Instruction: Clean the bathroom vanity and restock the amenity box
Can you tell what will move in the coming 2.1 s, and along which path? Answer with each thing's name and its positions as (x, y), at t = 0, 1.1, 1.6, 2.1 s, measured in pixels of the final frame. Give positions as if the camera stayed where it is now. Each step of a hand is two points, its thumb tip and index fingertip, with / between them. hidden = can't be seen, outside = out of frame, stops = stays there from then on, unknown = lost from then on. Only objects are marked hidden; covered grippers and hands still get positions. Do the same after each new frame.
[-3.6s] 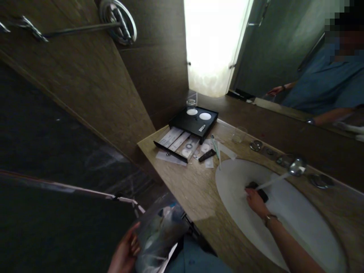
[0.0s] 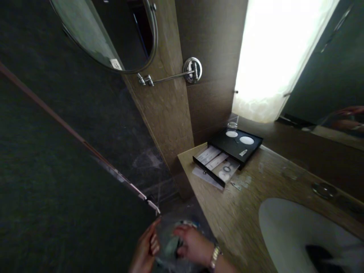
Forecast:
clear plastic trash bag: (175, 241) (184, 224) (182, 224) (180, 223)
black amenity box drawer: (216, 165) (213, 163) (216, 159) (220, 158)
left hand: (154, 223)/(158, 219) (167, 211)/(169, 211) unknown
right hand: (187, 239)/(182, 229) (199, 181)/(200, 175) (204, 164)/(206, 164) (212, 188)/(210, 186)

